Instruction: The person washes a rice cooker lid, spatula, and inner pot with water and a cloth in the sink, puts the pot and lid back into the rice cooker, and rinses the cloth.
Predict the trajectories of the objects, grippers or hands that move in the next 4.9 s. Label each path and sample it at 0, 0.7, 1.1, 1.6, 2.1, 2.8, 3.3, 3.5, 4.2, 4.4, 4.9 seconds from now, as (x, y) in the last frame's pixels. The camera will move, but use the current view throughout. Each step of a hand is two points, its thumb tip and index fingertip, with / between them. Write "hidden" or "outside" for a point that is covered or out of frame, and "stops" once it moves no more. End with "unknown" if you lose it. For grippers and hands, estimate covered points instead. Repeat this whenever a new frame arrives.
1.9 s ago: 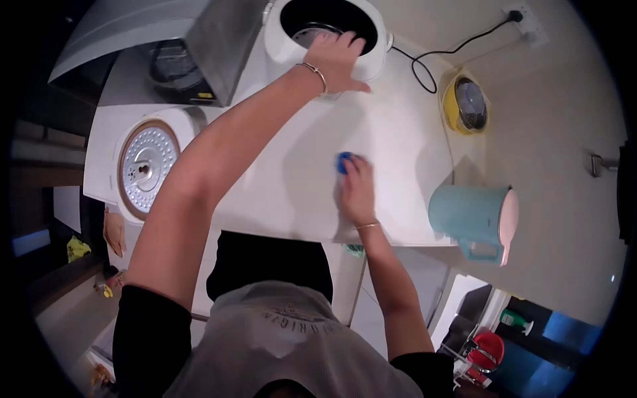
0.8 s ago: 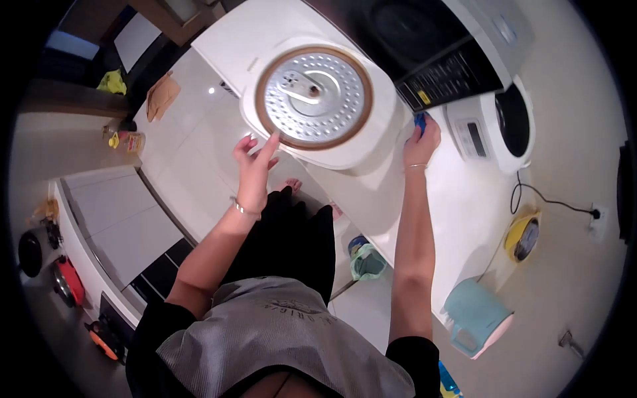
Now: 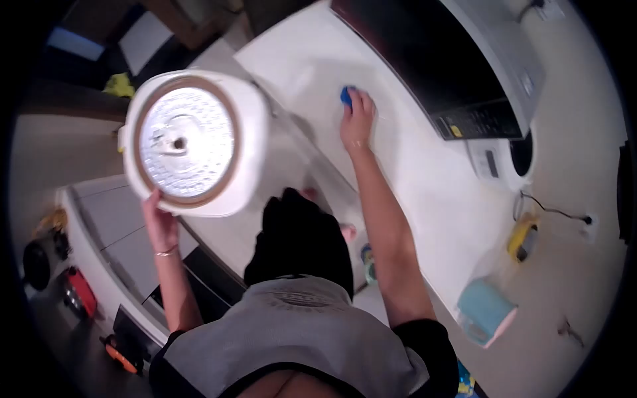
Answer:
blue cloth: (347, 96) (377, 321) (256, 385) outside outside outside outside outside outside outside outside
white rice cooker lid with metal plate: (189, 142) (219, 157) (219, 315) outside outside outside outside outside outside outside hidden
left hand: (158, 191)/(159, 184) (131, 176)/(144, 159) (101, 272)/(114, 260) outside/(399, 393) outside outside outside outside outside outside unknown
right hand: (352, 110)/(354, 95) (368, 330)/(380, 322) (261, 386)/(272, 394) outside outside outside outside outside outside outside outside

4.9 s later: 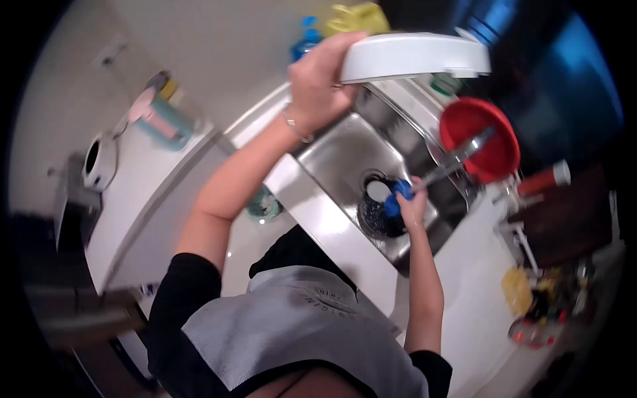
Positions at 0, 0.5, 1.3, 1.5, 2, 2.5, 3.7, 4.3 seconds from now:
blue cloth: (398, 197) (402, 194) (388, 191) (398, 187) (401, 185) (405, 207) (400, 235) (410, 170)
white rice cooker lid with metal plate: (413, 58) (290, 127) (123, 172) (130, 156) stops
white rice spatula: (378, 190) (378, 190) (378, 190) (378, 190) (378, 190) (378, 190) (394, 199) (385, 204)
left hand: (355, 67)/(361, 36) (277, 144)/(286, 146) (128, 185)/(135, 200) (132, 163)/(140, 177) (126, 174)/(120, 178) (353, 170)/(360, 164) (410, 180)/(412, 178) (400, 189)/(397, 191)
right hand: (400, 193)/(412, 179) (408, 186)/(416, 180) (396, 172)/(403, 187) (416, 165)/(415, 177) (424, 171)/(424, 173) (418, 196)/(412, 199) (411, 231)/(408, 229) (408, 185)/(409, 178)

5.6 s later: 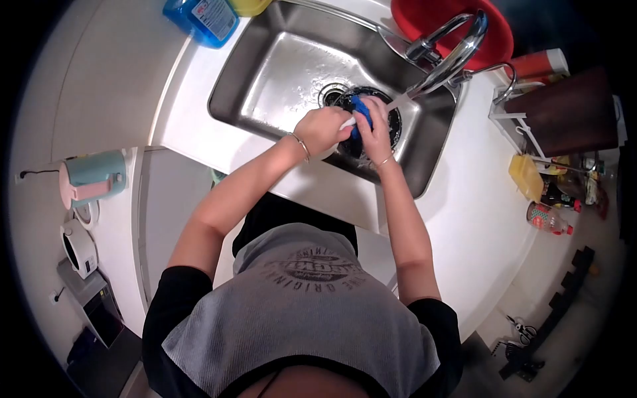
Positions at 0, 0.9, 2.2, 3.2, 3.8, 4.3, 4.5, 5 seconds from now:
blue cloth: (360, 113) (380, 119) (376, 133) (398, 139) (403, 175) (400, 175) (407, 167) (388, 164)
white rice spatula: (343, 127) (345, 123) (361, 137) (364, 139) (383, 102) (307, 86) (230, 99) (37, 232)
left hand: (350, 130)/(347, 121) (358, 105)/(374, 110) (381, 130)/(387, 133) (383, 114)/(386, 121) (391, 84)/(394, 85) (296, 101)/(300, 98) (220, 116)/(222, 111) (33, 228)/(33, 227)
right hand: (364, 112)/(365, 101) (412, 115)/(399, 106) (389, 110)/(384, 108) (432, 127)/(415, 126) (431, 170)/(417, 169) (426, 165)/(412, 161) (425, 155)/(416, 158) (370, 124)/(358, 125)

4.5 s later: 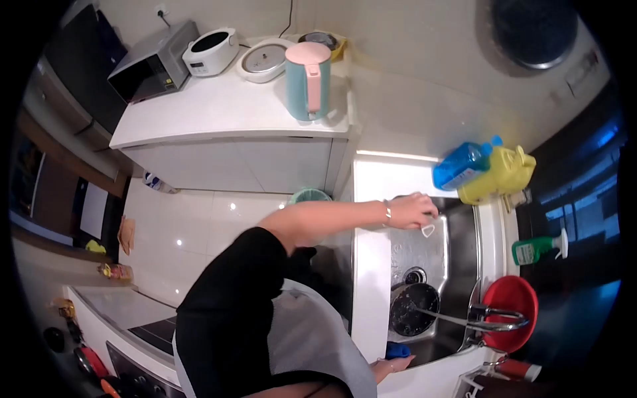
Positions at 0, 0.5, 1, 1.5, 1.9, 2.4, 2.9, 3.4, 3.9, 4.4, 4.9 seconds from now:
blue cloth: (398, 350) (401, 337) (402, 351) (400, 336) (421, 327) (413, 346) (411, 348) (411, 352) (407, 351) (412, 357) (427, 331)
white rice spatula: (427, 226) (256, 4) hidden hidden hidden hidden hidden hidden hidden hidden hidden
black and gold inner pot: (413, 309) (413, 309) (413, 309) (413, 309) (413, 309) (412, 308) (413, 308) (416, 286) (488, 274) (422, 305) (404, 319)
left hand: (420, 226)/(424, 227) (267, 1)/(267, 0) (299, 42)/(300, 42) (275, 22)/(271, 19) (405, 149)/(402, 132) (403, 292)/(400, 295) (409, 289)/(405, 289) (423, 272)/(439, 271) (471, 255)/(492, 277) (423, 288)/(437, 280) (404, 302)/(422, 297)
right hand: (416, 355)/(407, 351) (422, 311)/(415, 304) (416, 357)/(415, 349) (417, 345)/(416, 341) (432, 333)/(436, 331) (412, 349)/(422, 352) (411, 352)/(422, 357) (409, 352)/(418, 355) (407, 351)/(415, 352) (412, 358)/(418, 362) (432, 337)/(438, 339)

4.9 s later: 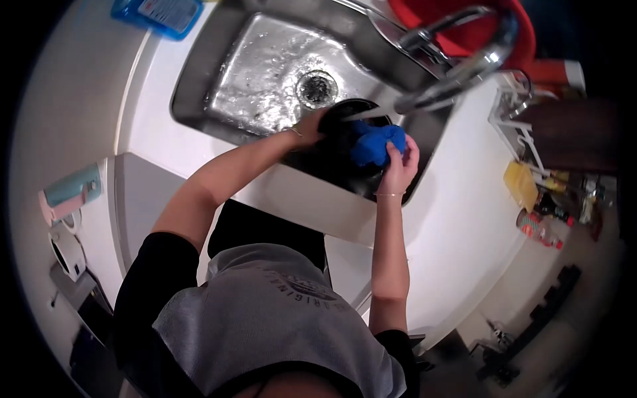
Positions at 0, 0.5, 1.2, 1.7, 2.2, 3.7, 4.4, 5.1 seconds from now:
blue cloth: (377, 143) (359, 145) (366, 158) (365, 157) (365, 156) (369, 159) (373, 160) (396, 139)
metal sink drain strainer: (317, 89) (317, 89) (317, 89) (316, 88) (316, 86) (310, 84) (320, 88) (300, 81)
left hand: (326, 130)/(334, 103) (311, 117)/(312, 103) (331, 102)/(321, 94) (330, 105)/(321, 90) (308, 90)/(316, 79) (306, 96)/(306, 73) (317, 94)/(323, 75) (308, 97)/(296, 70)
right hand: (391, 144)/(403, 135) (365, 140)/(372, 133) (373, 157)/(384, 151) (371, 156)/(382, 149) (372, 156)/(383, 149) (376, 158)/(387, 152) (378, 160)/(389, 155) (399, 144)/(423, 118)

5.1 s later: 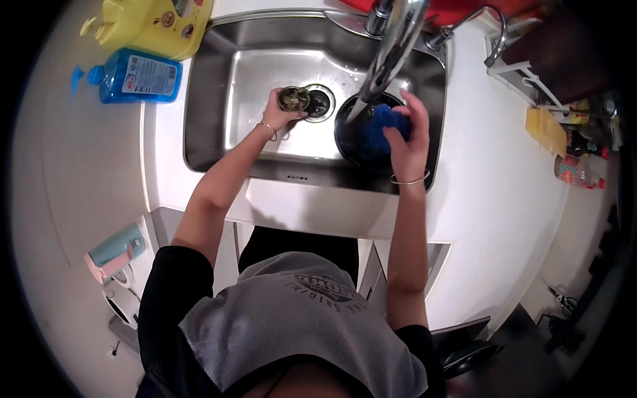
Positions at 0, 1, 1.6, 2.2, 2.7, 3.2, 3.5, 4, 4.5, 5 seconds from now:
blue cloth: (385, 126) (389, 140) (387, 166) (345, 131) (317, 104) (331, 101) (313, 137) (324, 136) (339, 109) (335, 87)
black and gold inner pot: (370, 130) (370, 130) (375, 127) (343, 123) (326, 112) (324, 115) (326, 115) (325, 114) (334, 118) (327, 113)
metal sink drain strainer: (294, 100) (314, 98) (313, 101) (313, 101) hidden hidden hidden hidden hidden hidden
left hand: (304, 113)/(286, 92) (322, 112)/(307, 90) (334, 118)/(327, 120) (312, 116)/(304, 108) (293, 102)/(295, 92) (298, 105)/(297, 89) (299, 105)/(300, 89) (298, 103)/(301, 87) (311, 105)/(313, 87) (302, 99)/(307, 79)
right hand: (391, 130)/(404, 96) (397, 143)/(410, 95) (391, 168)/(407, 133) (352, 118)/(359, 106) (305, 114)/(307, 96) (336, 106)/(331, 97) (314, 130)/(312, 124) (333, 149)/(325, 146) (342, 143)/(331, 139) (346, 83)/(348, 80)

